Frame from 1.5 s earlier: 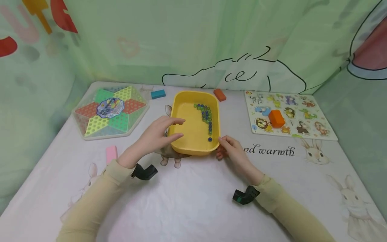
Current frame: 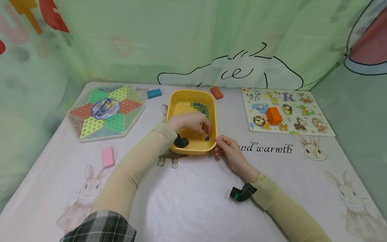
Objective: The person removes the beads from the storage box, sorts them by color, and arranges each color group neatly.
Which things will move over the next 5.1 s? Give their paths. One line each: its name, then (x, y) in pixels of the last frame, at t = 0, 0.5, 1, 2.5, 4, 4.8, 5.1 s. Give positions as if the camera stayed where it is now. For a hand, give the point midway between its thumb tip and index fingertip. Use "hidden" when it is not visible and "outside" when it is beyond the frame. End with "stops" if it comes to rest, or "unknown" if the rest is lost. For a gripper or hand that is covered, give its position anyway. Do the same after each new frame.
blue glass bead: (207, 138) (207, 138) (206, 131) (213, 170) stops
left hand: (217, 135) (216, 138) (214, 131) (222, 171) (223, 121) (217, 130) (216, 131)

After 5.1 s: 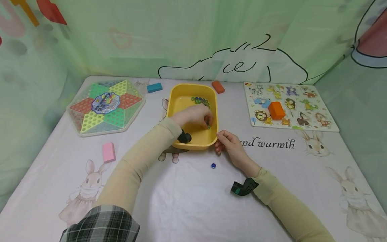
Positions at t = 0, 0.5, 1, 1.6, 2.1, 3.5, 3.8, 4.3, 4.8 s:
green glass bead: (209, 127) (208, 127) (209, 125) (203, 125) (207, 158) (215, 181) stops
left hand: (217, 126) (217, 127) (218, 125) (212, 126) (215, 158) (224, 175) (224, 155) (219, 108) (218, 120)

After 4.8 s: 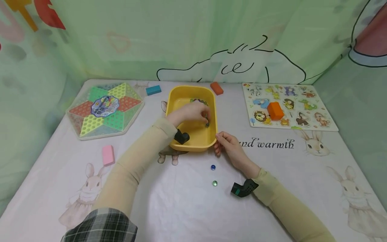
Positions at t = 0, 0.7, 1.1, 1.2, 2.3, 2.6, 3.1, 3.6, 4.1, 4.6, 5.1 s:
blue glass bead: (207, 125) (207, 124) (209, 119) (209, 120) (206, 167) stops
left hand: (217, 121) (216, 125) (218, 120) (217, 121) (215, 168) (216, 166) (219, 167) (223, 150) (219, 117) (216, 118) (215, 121)

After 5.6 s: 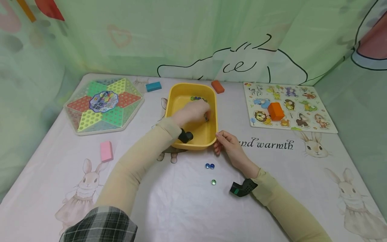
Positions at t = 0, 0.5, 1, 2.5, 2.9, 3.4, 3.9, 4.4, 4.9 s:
blue glass bead: hidden (206, 113) (208, 145) (203, 164) stops
blue glass bead: (205, 121) (205, 121) (205, 121) (205, 121) (205, 121) (205, 121) (205, 121) (206, 140) (207, 122)
left hand: (216, 118) (215, 116) (217, 147) (216, 166) (220, 129) (216, 130) (216, 141) (216, 141) (217, 124)

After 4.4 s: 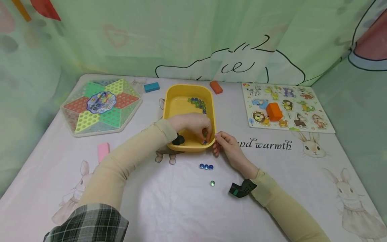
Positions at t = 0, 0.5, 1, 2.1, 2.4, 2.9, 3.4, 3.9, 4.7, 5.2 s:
blue glass bead: (205, 142) (206, 124) (199, 148) (196, 163) stops
left hand: (215, 142) (216, 125) (209, 149) (204, 164) (205, 166) (207, 167) (212, 151) (220, 120) (215, 136) (214, 134)

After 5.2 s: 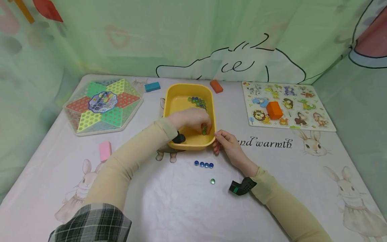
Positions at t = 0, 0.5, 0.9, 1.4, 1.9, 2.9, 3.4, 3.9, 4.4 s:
green glass bead: hidden hidden hidden hidden (202, 119) (206, 181) (208, 179) stops
left hand: (214, 133) (212, 129) (211, 125) (211, 126) (211, 121) (215, 181) (217, 180) (218, 163) (217, 181)

